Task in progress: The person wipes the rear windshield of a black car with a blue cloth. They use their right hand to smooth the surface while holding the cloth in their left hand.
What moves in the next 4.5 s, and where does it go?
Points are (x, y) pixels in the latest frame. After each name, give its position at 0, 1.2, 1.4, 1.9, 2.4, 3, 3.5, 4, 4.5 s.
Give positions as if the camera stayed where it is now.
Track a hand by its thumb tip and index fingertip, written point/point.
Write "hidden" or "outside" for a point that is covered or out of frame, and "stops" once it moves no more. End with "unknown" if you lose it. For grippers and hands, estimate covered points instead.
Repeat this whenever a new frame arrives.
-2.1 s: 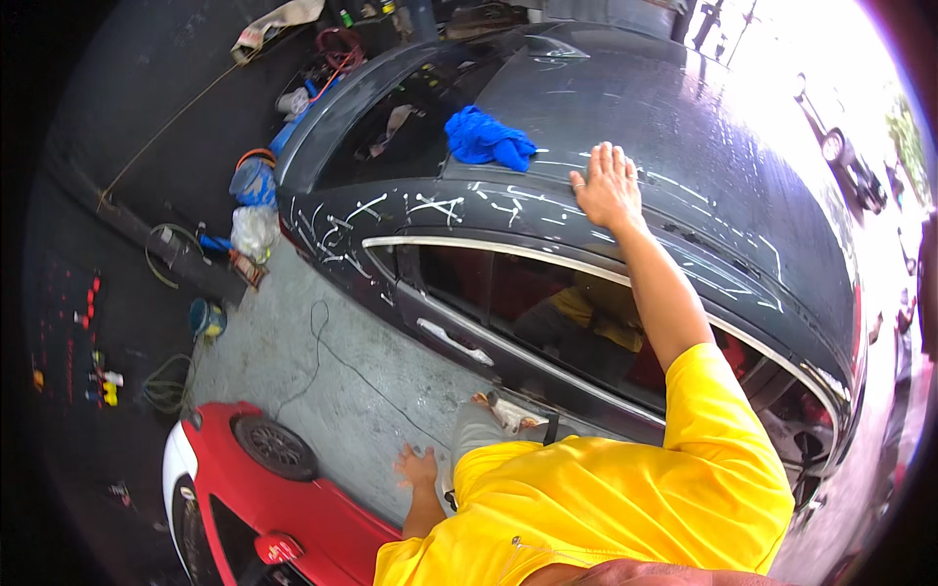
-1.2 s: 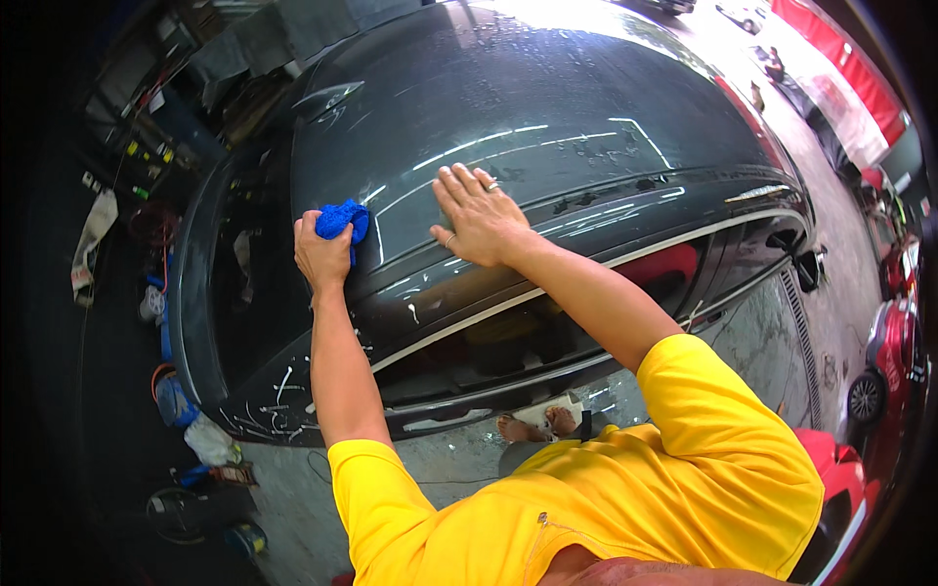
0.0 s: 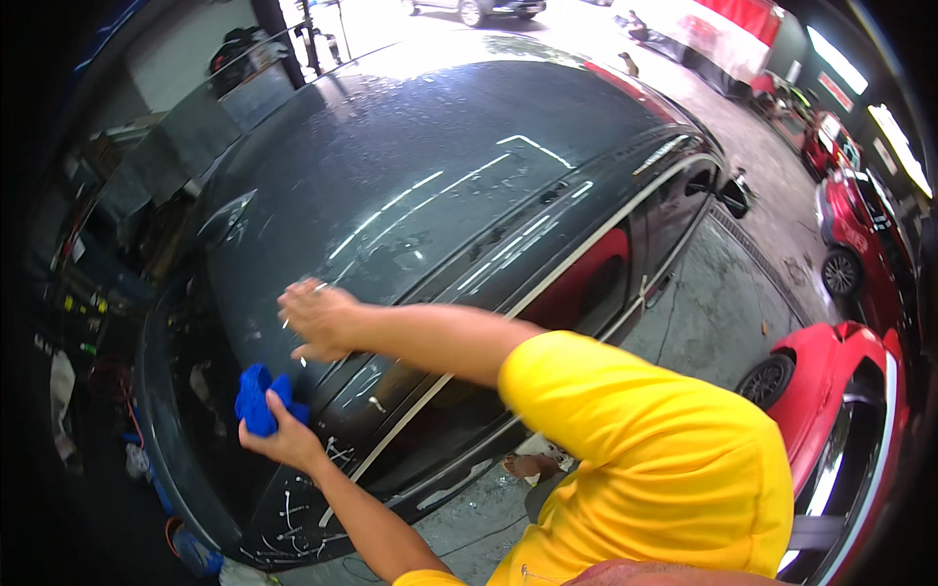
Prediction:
blue microfiber cloth: (265, 400) (270, 409) (265, 410) (240, 448) (238, 469) (239, 496) (252, 426) (268, 417) (264, 431)
left hand: (268, 393)/(247, 413) (306, 408)/(263, 425) (310, 413)/(265, 428) (295, 423)/(258, 449) (286, 429)/(268, 458) (284, 439)/(270, 469) (269, 423)/(247, 448) (279, 419)/(251, 440) (284, 430)/(252, 449)
right hand: (298, 354)/(285, 309) (413, 298)/(378, 269) (432, 276)/(398, 242) (353, 357)/(317, 346) (317, 386)/(287, 391) (355, 361)/(329, 378) (341, 378)/(308, 352) (271, 379)/(256, 347) (407, 289)/(383, 256)

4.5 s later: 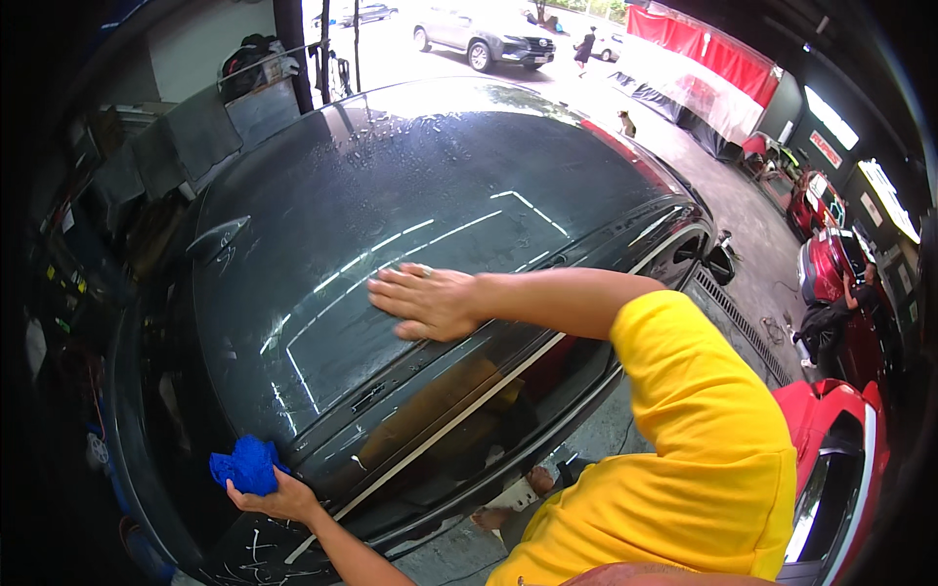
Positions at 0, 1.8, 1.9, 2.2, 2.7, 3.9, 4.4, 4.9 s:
blue microfiber cloth: (249, 466) (261, 454) (262, 450) (258, 474) (256, 440) (279, 440) (187, 443) (233, 444)
left hand: (260, 463)/(226, 479) (282, 447)/(239, 456) (284, 445)/(241, 453) (286, 467)/(241, 470) (291, 424)/(238, 431) (233, 414)/(216, 419) (151, 429)/(151, 445) (235, 416)/(214, 415)
right hand: (402, 332)/(377, 296) (388, 338)/(367, 290) (379, 321)/(361, 276) (251, 229)/(268, 198) (291, 254)/(291, 215) (295, 293)/(294, 247) (300, 292)/(299, 247) (300, 303)/(298, 252)

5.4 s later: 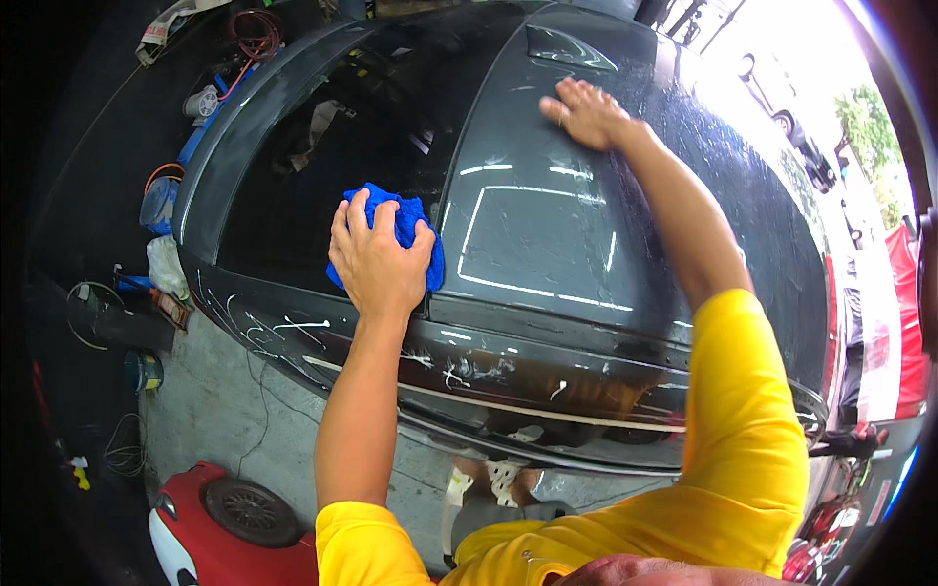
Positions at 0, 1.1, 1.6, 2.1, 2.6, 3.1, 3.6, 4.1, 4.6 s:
right hand: (540, 112)/(563, 87) (480, 213)/(489, 154) (461, 145)/(480, 108) (459, 107)/(494, 83) (461, 141)/(485, 111) (432, 220)/(456, 173) (441, 218)/(460, 170) (467, 146)/(487, 114) (476, 77)/(504, 65)

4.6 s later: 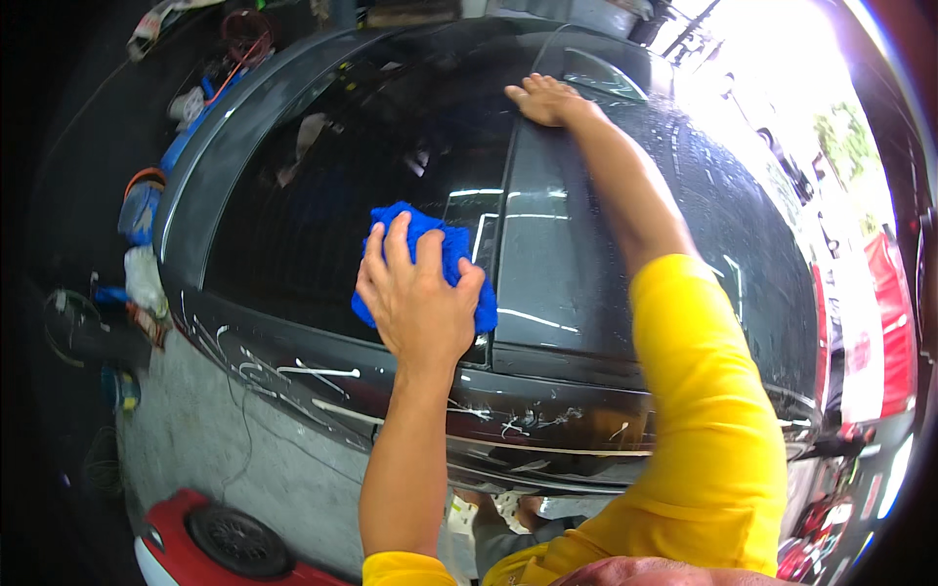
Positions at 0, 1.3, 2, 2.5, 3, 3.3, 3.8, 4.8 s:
blue microfiber cloth: (425, 268) (394, 266) (387, 263) (379, 264) (382, 256) (373, 263) (374, 262) (425, 253)
left hand: (450, 268)/(426, 241) (419, 250)/(389, 224) (430, 264)/(394, 229) (413, 267)/(378, 233) (417, 262)/(385, 225) (408, 267)/(374, 232) (411, 265)/(377, 229) (450, 264)/(414, 226)
right hand: (495, 96)/(520, 85) (478, 326)/(494, 249) (542, 264)/(516, 239) (677, 296)/(669, 229) (628, 331)/(609, 285) (694, 348)/(672, 319) (673, 335)/(644, 313) (718, 352)/(692, 342)

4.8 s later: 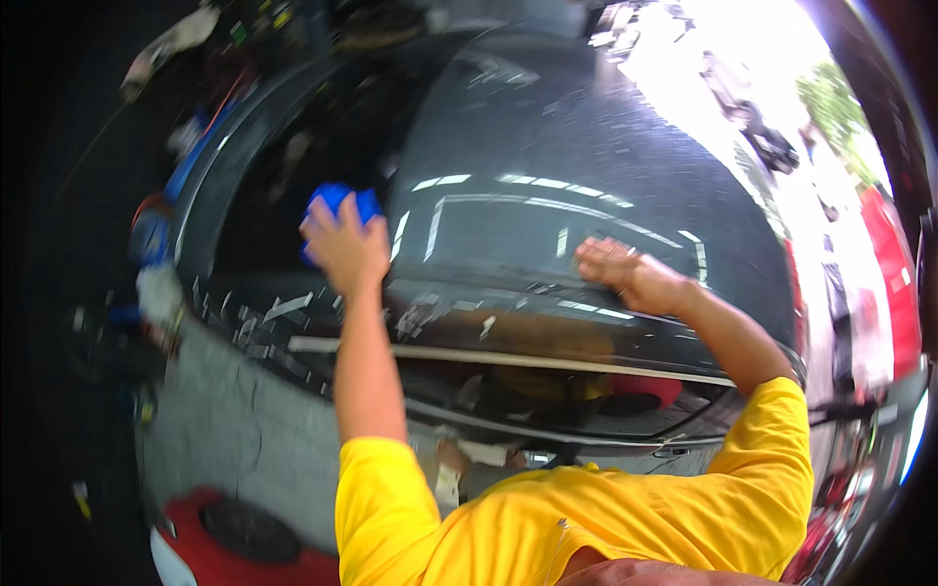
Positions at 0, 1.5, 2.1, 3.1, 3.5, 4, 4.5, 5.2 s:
blue microfiber cloth: (342, 220) (321, 234) (324, 231) (310, 228) (316, 232) (308, 227) (322, 220) (309, 230)
left hand: (359, 226)/(332, 203) (340, 232)/(317, 211) (343, 231)/(320, 209) (325, 234)/(302, 214) (335, 232)/(311, 212) (323, 231)/(302, 210) (333, 228)/(313, 207) (323, 238)/(301, 219)
right hand: (605, 278)/(564, 266) (494, 272)/(449, 270) (431, 272)/(395, 266) (526, 284)/(483, 269) (606, 288)/(563, 271) (634, 295)/(596, 274) (444, 275)/(414, 262) (642, 289)/(617, 252)

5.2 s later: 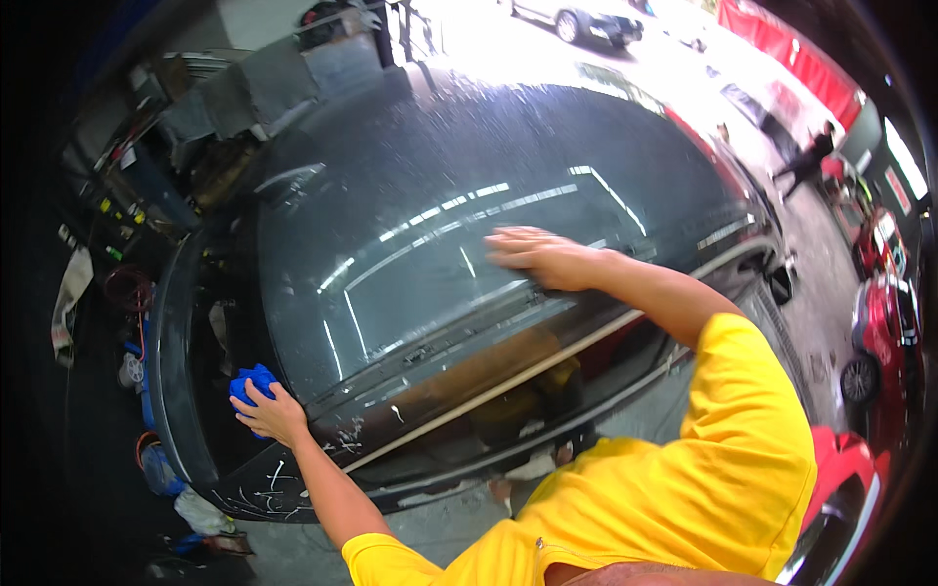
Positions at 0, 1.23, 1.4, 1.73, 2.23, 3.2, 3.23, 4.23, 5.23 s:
left hand: (267, 391)/(243, 386) (264, 383)/(240, 377) (267, 377)/(244, 371) (262, 375)/(239, 371) (261, 375)/(237, 370) (270, 395)/(246, 386) (270, 394)/(246, 386) (287, 386)/(267, 378) (281, 397)/(262, 384)
right hand: (534, 274)/(487, 261) (562, 201)/(560, 183) (527, 238)/(526, 206) (513, 248)/(519, 203) (497, 250)/(504, 212) (389, 231)/(394, 196) (390, 231)/(394, 196) (380, 206)/(380, 176) (334, 148)/(337, 138)

